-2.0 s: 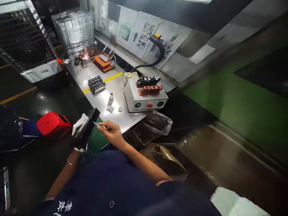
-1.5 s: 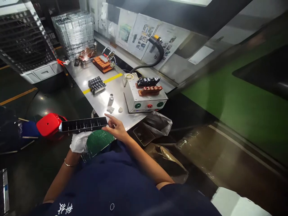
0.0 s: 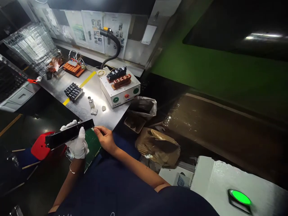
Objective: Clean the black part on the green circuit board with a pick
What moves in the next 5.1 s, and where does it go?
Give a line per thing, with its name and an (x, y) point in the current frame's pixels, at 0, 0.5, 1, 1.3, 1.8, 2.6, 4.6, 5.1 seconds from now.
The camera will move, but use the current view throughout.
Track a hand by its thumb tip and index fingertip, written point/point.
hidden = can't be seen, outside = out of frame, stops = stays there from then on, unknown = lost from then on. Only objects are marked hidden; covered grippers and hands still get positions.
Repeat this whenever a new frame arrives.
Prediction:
long black plastic part: (70, 134) (58, 137) (62, 144) (69, 142) (65, 142) (78, 126) hidden (68, 141)
thin white pick tool: (96, 129) (90, 139) (91, 132) (88, 150) hidden hidden (83, 142) (78, 144)
left hand: (81, 128)/(67, 123) (63, 134)/(57, 131) (65, 142)/(63, 135) (65, 137)/(75, 135) (55, 140)/(71, 131) (72, 126)/(79, 120) unknown
right hand: (95, 128)/(93, 129) (90, 141)/(87, 140) (89, 134)/(89, 134) (86, 152)/(87, 151) (83, 138)/(85, 140) (94, 115)/(93, 112) (82, 144)/(82, 143) (76, 147)/(76, 145)

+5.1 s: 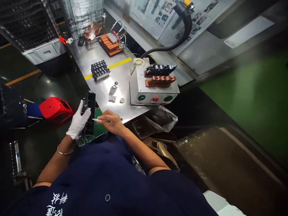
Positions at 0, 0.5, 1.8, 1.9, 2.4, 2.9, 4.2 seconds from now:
long black plastic part: (90, 113) (83, 131) (84, 133) (84, 133) (81, 131) (76, 128) (78, 130)
thin white pick tool: (100, 120) (108, 107) (93, 113) (93, 112) (93, 122) (103, 121) (106, 118)
left hand: (90, 109)/(83, 100) (82, 124)/(90, 118) unknown
right hand: (98, 121)/(97, 120) (105, 108)/(104, 107) (92, 113)/(99, 120) (92, 113)/(98, 119) (84, 125)/(86, 120) (84, 134)/(97, 127) (88, 121)/(97, 123)

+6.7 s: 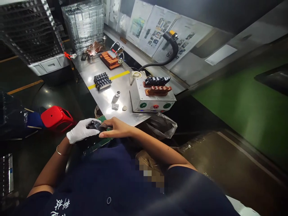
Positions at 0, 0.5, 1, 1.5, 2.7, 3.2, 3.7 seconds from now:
long black plastic part: (95, 126) (85, 119) (90, 123) (88, 123) (86, 127) hidden hidden
thin white pick tool: (110, 125) (102, 119) (104, 118) (107, 120) hidden hidden (110, 134)
left hand: (98, 131)/(99, 122) (87, 118)/(88, 115) (88, 120)/(90, 117) (87, 120)/(90, 116) (87, 128)/(92, 126) unknown
right hand: (100, 135)/(107, 131) (101, 120)/(102, 125) (103, 120)/(100, 119) (107, 122)/(103, 121) (99, 137)/(108, 134) (112, 124)/(111, 128) (111, 132)/(111, 133)

